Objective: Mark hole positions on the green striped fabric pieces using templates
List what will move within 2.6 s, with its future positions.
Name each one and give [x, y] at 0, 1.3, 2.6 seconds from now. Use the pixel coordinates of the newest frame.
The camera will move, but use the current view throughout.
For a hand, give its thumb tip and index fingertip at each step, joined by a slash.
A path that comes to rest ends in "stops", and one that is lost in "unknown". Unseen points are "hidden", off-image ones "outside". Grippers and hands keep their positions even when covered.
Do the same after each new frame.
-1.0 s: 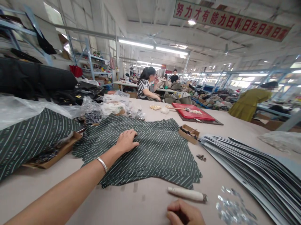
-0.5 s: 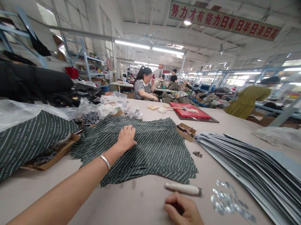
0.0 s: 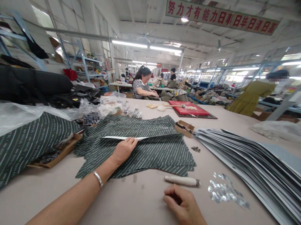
green striped fabric piece: [139, 154] outside outside
left hand: [133, 146]/[136, 142] [138, 183]/[131, 188] [156, 218]/[155, 220]

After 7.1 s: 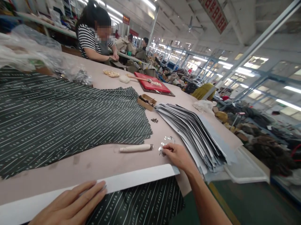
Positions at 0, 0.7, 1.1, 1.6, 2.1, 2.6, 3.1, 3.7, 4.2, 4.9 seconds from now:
white-handled hand tool: [135, 148] [135, 148] [135, 148] [135, 148] [135, 148] [145, 141] [132, 176] [113, 193] [82, 175] [101, 182]
small silver metal washer: hidden [159, 153] [135, 163] [102, 191] stops
right hand: [165, 150]/[162, 151] [162, 151]/[163, 156] [134, 164]/[142, 167] [111, 187]/[107, 193] [110, 175]/[110, 179] [141, 141]/[141, 138] [145, 149]/[146, 171] [101, 190]/[111, 210] [45, 169]/[71, 187] [84, 164]/[101, 184]

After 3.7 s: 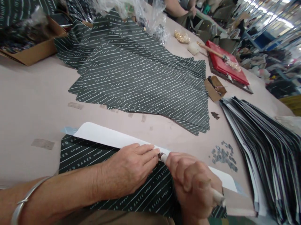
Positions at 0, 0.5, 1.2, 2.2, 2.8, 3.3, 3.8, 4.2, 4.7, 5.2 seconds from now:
green striped fabric piece: [141, 181] [142, 181] [143, 181] [220, 136] outside outside hidden hidden hidden hidden
green striped fabric piece: [141, 84] [141, 84] [141, 84] [141, 84] [141, 84] [141, 84] [141, 84] [141, 84] [141, 84] [152, 92]
white-handled hand tool: [188, 175] [164, 139] [178, 157] hidden [192, 136] stops
right hand: [197, 175]/[189, 191] [149, 121]/[159, 146] [187, 137]/[188, 164] [260, 122]/[245, 126] outside [226, 121]/[226, 125] [220, 118]/[219, 126] [223, 142]/[212, 144] [201, 156]/[194, 150] [198, 157]/[191, 154]

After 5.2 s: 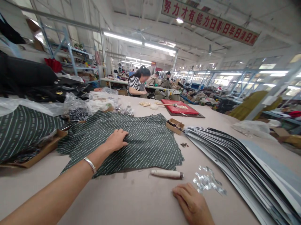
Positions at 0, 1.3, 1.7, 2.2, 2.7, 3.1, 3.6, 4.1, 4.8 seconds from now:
green striped fabric piece: [132, 147] outside outside outside outside outside outside outside outside
left hand: [127, 141]/[127, 134] [133, 194]/[134, 195] [138, 209]/[138, 206] [145, 212]/[147, 216] [148, 208]/[147, 214] unknown
right hand: [178, 193]/[174, 193] [224, 211]/[224, 202] [156, 207]/[153, 208] [154, 207]/[150, 209] [155, 209]/[151, 205] [158, 210]/[153, 208] [208, 190]/[204, 189] [203, 191]/[203, 194] [202, 190]/[199, 186]

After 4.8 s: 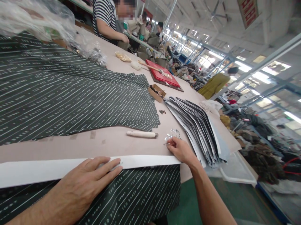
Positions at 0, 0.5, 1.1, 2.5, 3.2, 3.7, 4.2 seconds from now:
green striped fabric piece: [111, 194] [106, 200] [104, 208] [108, 206] [107, 206] [108, 205] [108, 204]
white-handled hand tool: [142, 134] [142, 134] [142, 134] [146, 158] [135, 167] [102, 148] [125, 148]
small silver metal washer: [166, 144] [157, 147] [119, 161] [120, 165] stops
left hand: [96, 176]/[122, 169] [108, 179]/[122, 170] [111, 182]/[120, 171] [110, 182]/[120, 168] [111, 179]/[119, 170] unknown
right hand: [169, 147]/[167, 144] [156, 148]/[157, 143] [123, 161]/[117, 159] [164, 137]/[161, 157] [121, 164]/[130, 181] [72, 141]/[97, 158] [99, 136]/[116, 151]

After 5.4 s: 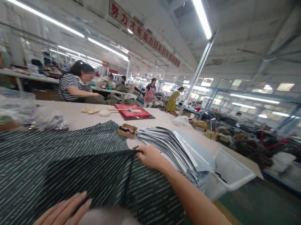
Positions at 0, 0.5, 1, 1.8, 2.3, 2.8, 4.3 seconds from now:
green striped fabric piece: [118, 181] [183, 116] [182, 145] hidden hidden hidden hidden
green striped fabric piece: [47, 150] [47, 150] [47, 150] [46, 180] [36, 185] hidden outside
right hand: [138, 154]/[136, 157] [184, 114]/[184, 112] [156, 139]/[157, 139] [140, 158]/[142, 159] [137, 160]/[140, 161] [146, 146]/[148, 151] outside

